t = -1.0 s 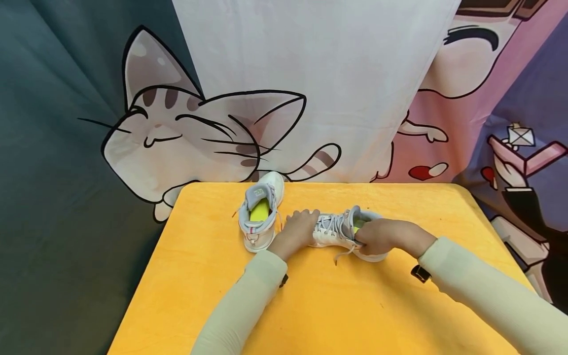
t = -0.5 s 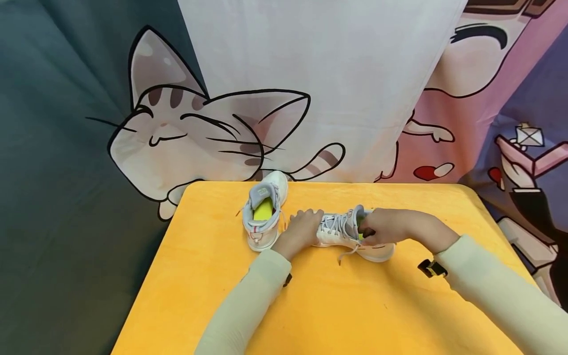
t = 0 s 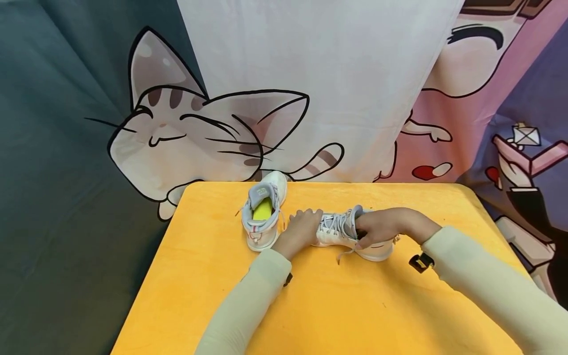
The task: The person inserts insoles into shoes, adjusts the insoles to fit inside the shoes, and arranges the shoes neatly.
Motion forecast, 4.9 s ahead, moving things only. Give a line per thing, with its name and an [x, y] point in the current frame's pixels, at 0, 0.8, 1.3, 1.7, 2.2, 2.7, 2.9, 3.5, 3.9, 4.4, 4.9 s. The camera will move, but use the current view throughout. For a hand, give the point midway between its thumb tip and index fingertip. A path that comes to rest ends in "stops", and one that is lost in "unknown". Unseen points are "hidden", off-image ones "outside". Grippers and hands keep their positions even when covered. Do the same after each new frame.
neon yellow insole: hidden hidden hidden [360, 222] [362, 235] [366, 233] [367, 233] [357, 230] [347, 230] [340, 231] [339, 232]
left hand: [320, 230] [321, 230] [321, 230] [320, 230] [320, 230] [350, 246] [355, 245] [349, 231] [334, 227] [326, 223] [329, 226]
right hand: [362, 246] [354, 250] [366, 248] [365, 254] [367, 246] [372, 208] [368, 214] [371, 219] [363, 233] [355, 237] [352, 233]

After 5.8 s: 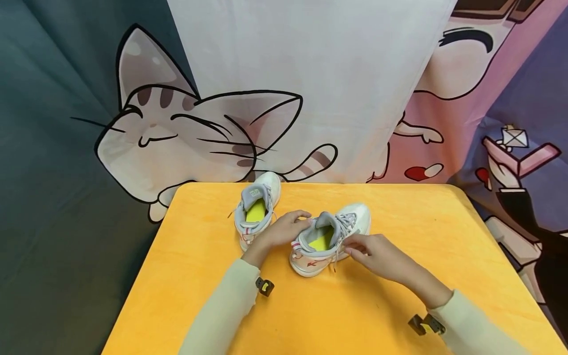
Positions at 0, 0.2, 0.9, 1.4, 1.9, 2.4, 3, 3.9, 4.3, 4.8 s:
neon yellow insole: [321, 240] [321, 239] [315, 244] [315, 243] [312, 244] [310, 244] [314, 245] [319, 246] [320, 241] [323, 240]
left hand: [312, 219] [307, 224] [307, 233] [307, 234] [307, 232] [307, 231] [305, 227] [306, 225] [312, 215] [313, 236]
right hand: [343, 250] [336, 247] [328, 263] [332, 265] [333, 262] [332, 262] [317, 259] [320, 258] [344, 250] [342, 253]

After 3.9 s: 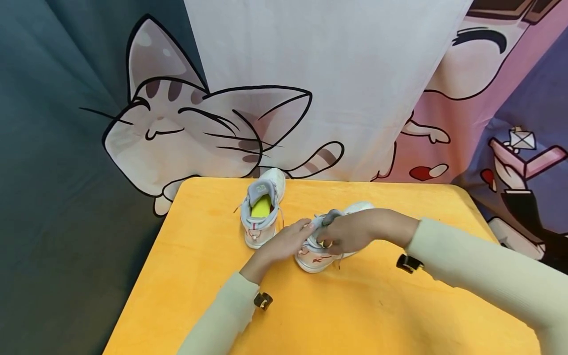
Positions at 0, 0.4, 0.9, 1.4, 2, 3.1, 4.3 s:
white and pink sneaker: [332, 239] [333, 238] [336, 237] [336, 222] [341, 210] stops
white and pink sneaker: [262, 208] [262, 208] [262, 208] [262, 208] [262, 208] [266, 209] [286, 210]
neon yellow insole: [327, 243] [328, 238] [329, 237] [335, 223] [342, 209] stops
left hand: [312, 222] [319, 212] [319, 232] [324, 221] [335, 211] [257, 192] [272, 213]
right hand: [328, 254] [352, 247] [348, 251] [344, 222] [353, 215] [352, 211] [351, 209]

